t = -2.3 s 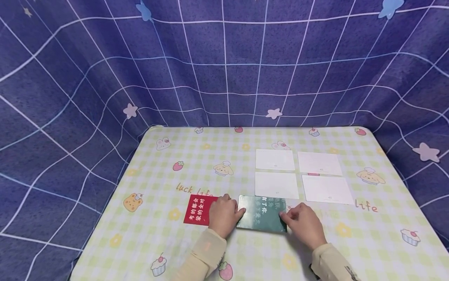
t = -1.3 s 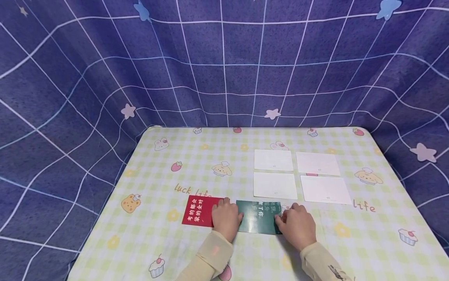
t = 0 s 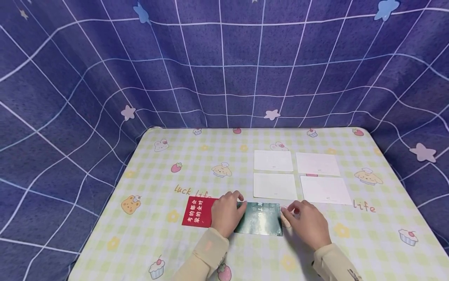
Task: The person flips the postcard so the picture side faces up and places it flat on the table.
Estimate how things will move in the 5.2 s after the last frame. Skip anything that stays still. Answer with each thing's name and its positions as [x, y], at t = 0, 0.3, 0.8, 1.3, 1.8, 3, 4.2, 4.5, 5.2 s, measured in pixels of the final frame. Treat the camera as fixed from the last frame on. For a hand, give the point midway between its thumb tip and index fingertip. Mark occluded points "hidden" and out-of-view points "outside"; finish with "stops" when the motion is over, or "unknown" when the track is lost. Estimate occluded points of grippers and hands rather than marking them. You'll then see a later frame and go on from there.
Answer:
left hand: [239, 202] [243, 197] [247, 191] [250, 186] [251, 184] stops
right hand: [281, 213] [285, 208] [290, 197] [292, 191] [288, 186] [285, 183] stops

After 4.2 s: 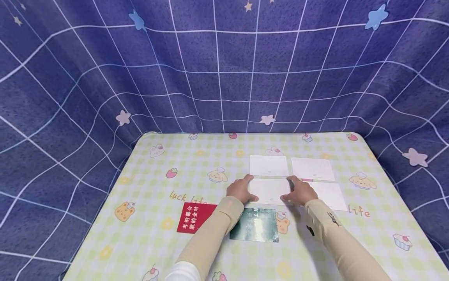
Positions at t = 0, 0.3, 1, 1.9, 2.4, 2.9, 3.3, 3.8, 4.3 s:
blue postcard with white back: [270, 192] [271, 191] [271, 190] [271, 191] [271, 192] [273, 192] [273, 190] [275, 185] [275, 183]
right hand: [281, 188] [281, 188] [282, 187] [282, 194] [284, 196] [286, 195] [287, 192] [290, 188] [290, 186]

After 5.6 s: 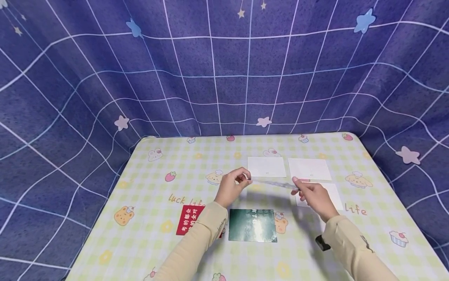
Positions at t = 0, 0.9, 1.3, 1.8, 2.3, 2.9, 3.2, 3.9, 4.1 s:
blue postcard with white back: [273, 184] [274, 188] [273, 188] [272, 188] [262, 185] [246, 184] [238, 184] [221, 183] [218, 184]
left hand: [245, 180] [244, 184] [249, 185] [248, 185] [238, 184] [223, 183] [216, 183] [200, 183] [197, 184]
right hand: [289, 187] [291, 190] [291, 191] [288, 190] [277, 186] [260, 185] [253, 184] [235, 186] [232, 188]

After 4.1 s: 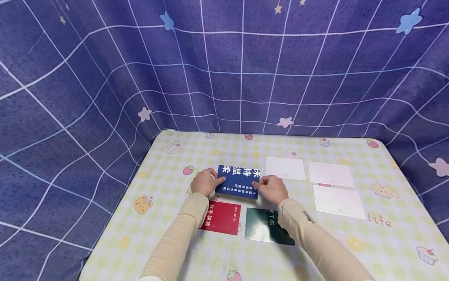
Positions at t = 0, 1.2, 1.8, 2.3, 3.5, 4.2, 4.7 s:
blue postcard with white back: [238, 182] [225, 186] stops
left hand: [216, 179] [204, 187] [205, 187] [206, 185] [240, 178] [263, 181] [276, 184]
right hand: [252, 187] [236, 191] [238, 187] [237, 187] [268, 184] [292, 186] [307, 187]

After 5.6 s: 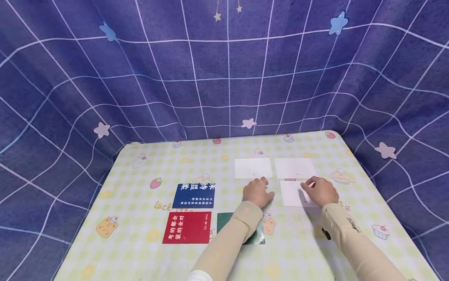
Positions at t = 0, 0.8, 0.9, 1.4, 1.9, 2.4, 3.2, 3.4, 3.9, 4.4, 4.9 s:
green postcard with white back: [304, 194] [304, 194] [304, 194] [303, 193] [302, 193] [304, 192] [302, 193] [301, 193] [293, 190] [282, 187] [269, 186]
left hand: [266, 189] [278, 191] [279, 192] [280, 193] [279, 191] [279, 189] [277, 193] [275, 192] [267, 189] [256, 186] [244, 186]
right hand: [300, 186] [312, 188] [313, 188] [313, 189] [314, 190] [317, 193] [316, 194] [315, 193] [308, 190] [296, 186] [284, 185]

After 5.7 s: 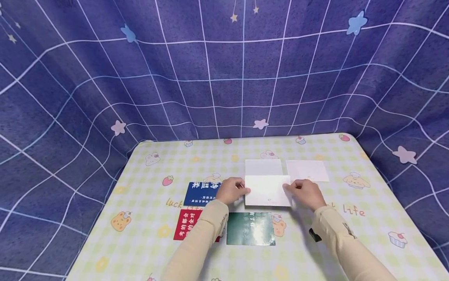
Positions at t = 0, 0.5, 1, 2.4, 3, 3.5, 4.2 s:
green postcard with white back: [267, 190] [269, 188] [267, 188] [256, 190] [253, 194] stops
left hand: [243, 191] [242, 186] [240, 187] [232, 190] [230, 195] [228, 192] [231, 191]
right hand: [283, 190] [288, 187] [280, 191] [270, 191] [267, 196] stops

